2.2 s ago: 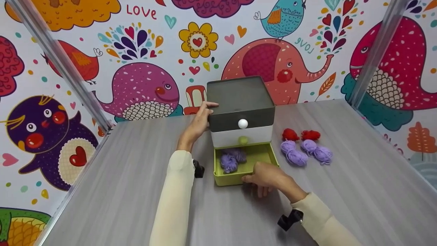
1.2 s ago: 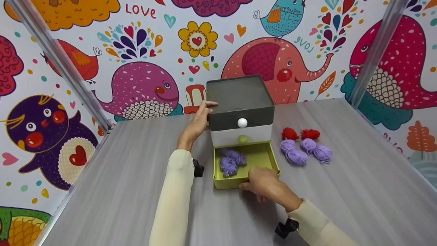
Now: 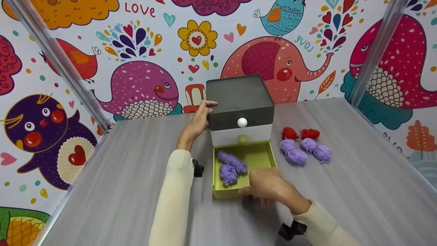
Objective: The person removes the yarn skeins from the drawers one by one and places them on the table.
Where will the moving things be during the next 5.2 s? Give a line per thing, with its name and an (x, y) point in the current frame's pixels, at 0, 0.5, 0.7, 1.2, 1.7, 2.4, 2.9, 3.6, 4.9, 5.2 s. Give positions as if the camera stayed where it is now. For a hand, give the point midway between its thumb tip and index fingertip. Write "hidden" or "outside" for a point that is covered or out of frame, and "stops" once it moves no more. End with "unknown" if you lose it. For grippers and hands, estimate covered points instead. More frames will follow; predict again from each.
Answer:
long purple yarn skein: (232, 162) (232, 162) (232, 162) (232, 162) (230, 161) (230, 161) (230, 161) (232, 160) (249, 156) (258, 154)
right hand: (247, 198) (242, 182) (240, 177) (238, 168) (238, 164) (238, 167) (239, 168) (241, 165) (260, 159) (268, 157)

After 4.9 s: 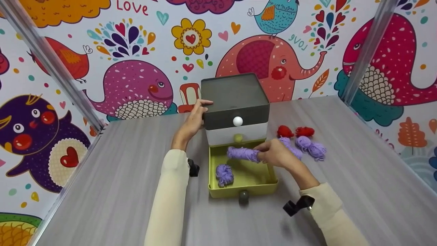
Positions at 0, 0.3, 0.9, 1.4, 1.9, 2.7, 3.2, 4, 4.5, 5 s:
long purple yarn skein: (244, 154) (254, 153) (276, 138) (305, 127) (319, 131) (331, 142) (337, 149) stops
right hand: (256, 157) (264, 156) (288, 143) (317, 133) (330, 138) (343, 151) (348, 159) (352, 155) (347, 136) (341, 126)

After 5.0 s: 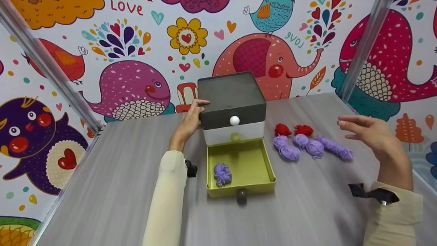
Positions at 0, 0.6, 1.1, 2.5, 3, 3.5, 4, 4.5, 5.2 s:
right hand: (338, 124) (306, 118) (278, 128) (237, 153) (224, 164) (221, 168) (220, 168) (224, 164) (220, 170)

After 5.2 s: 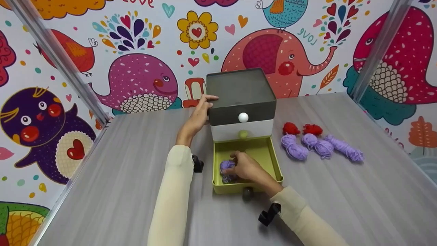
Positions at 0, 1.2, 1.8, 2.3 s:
small round purple yarn skein: (228, 170) (237, 159) (250, 152) (271, 146)
right hand: (226, 167) (237, 160) (250, 156) (270, 149)

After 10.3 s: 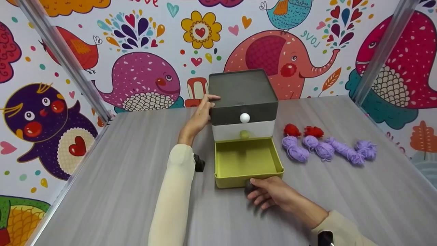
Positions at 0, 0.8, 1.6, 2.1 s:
green drawer: (248, 164) (247, 157) (245, 150) (244, 148)
right hand: (249, 189) (247, 175) (245, 159) (244, 155)

